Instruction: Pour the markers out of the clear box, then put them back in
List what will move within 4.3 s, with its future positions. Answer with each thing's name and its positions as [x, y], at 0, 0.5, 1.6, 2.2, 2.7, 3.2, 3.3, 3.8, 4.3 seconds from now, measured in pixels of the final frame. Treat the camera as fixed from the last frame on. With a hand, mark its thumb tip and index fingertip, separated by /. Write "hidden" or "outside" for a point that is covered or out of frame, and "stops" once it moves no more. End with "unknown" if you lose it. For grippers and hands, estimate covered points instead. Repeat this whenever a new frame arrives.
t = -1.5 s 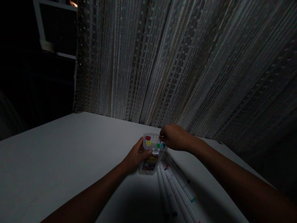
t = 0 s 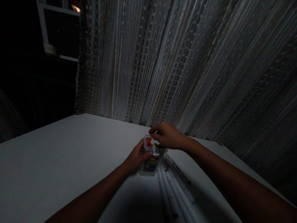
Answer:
white marker with yellow ends: [179, 178] [179, 178] [179, 178] [179, 178] [179, 178] [179, 170] [180, 168] [189, 142] [153, 130]
right hand: [151, 136]/[148, 138] [154, 145]/[151, 144] [161, 141]/[156, 145] [174, 161]/[173, 159] [170, 160]/[170, 159] [171, 162]/[171, 163] [172, 160]/[173, 161] [187, 134]/[191, 124] [152, 123]/[149, 120]

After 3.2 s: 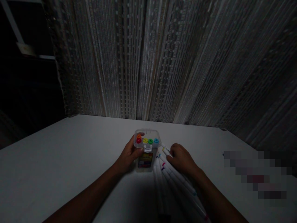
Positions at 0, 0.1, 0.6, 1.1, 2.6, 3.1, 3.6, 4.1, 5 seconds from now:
white marker with yellow ends: [176, 164] [177, 162] [180, 133] [133, 123] [139, 135] stops
right hand: [170, 155]/[171, 156] [171, 152]/[171, 153] [181, 123]/[186, 111] [140, 116]/[137, 112] [165, 145]/[163, 147] [163, 159]/[162, 158] stops

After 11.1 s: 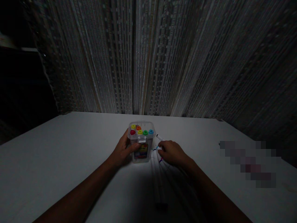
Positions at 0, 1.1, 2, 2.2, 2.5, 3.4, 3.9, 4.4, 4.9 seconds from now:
white marker with black ends: [160, 138] [160, 138] [160, 138] [160, 138] [160, 138] [160, 138] [169, 144] [165, 139] [165, 139]
right hand: [159, 149]/[158, 148] [159, 150]/[158, 148] [159, 150]/[158, 148] [160, 150]/[156, 146] [160, 150]/[157, 147] [163, 145]/[162, 144] [172, 148]/[171, 144] [164, 149]/[169, 145] [168, 147]/[170, 144]

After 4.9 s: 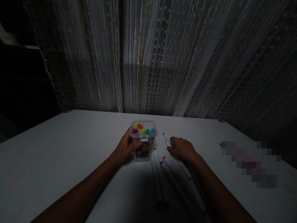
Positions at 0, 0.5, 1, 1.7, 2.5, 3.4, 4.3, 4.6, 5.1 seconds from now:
white marker with light blue ends: [179, 161] [168, 143] [168, 143] [168, 143] [168, 143] hidden hidden hidden hidden
white marker with pink ends: [182, 181] [182, 181] [180, 179] [163, 142] [168, 139] stops
white marker with purple ends: [176, 186] [176, 186] [176, 186] [174, 168] hidden hidden hidden hidden hidden
white marker with dark blue ends: [161, 175] [161, 175] [161, 175] [161, 175] [164, 162] [169, 155] [167, 154] stops
white marker with dark green ends: [156, 175] [156, 175] [156, 175] [156, 175] [156, 168] [163, 156] [161, 154] [162, 154] [155, 155]
right hand: [169, 147]/[171, 144] [170, 159]/[171, 153] [166, 168]/[167, 158] [156, 160]/[161, 157] [154, 157]/[157, 155] [161, 145]/[163, 144] [160, 147]/[161, 146] [159, 146]/[160, 146] [164, 145]/[163, 148]

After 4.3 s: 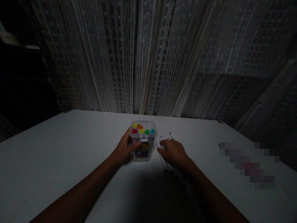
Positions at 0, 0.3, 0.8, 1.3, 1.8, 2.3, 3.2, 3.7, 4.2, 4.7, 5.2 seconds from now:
white marker with dark blue ends: [166, 154] [166, 154] [165, 155] [164, 155] [160, 155] stops
white marker with dark green ends: [161, 154] [161, 154] [154, 155] stops

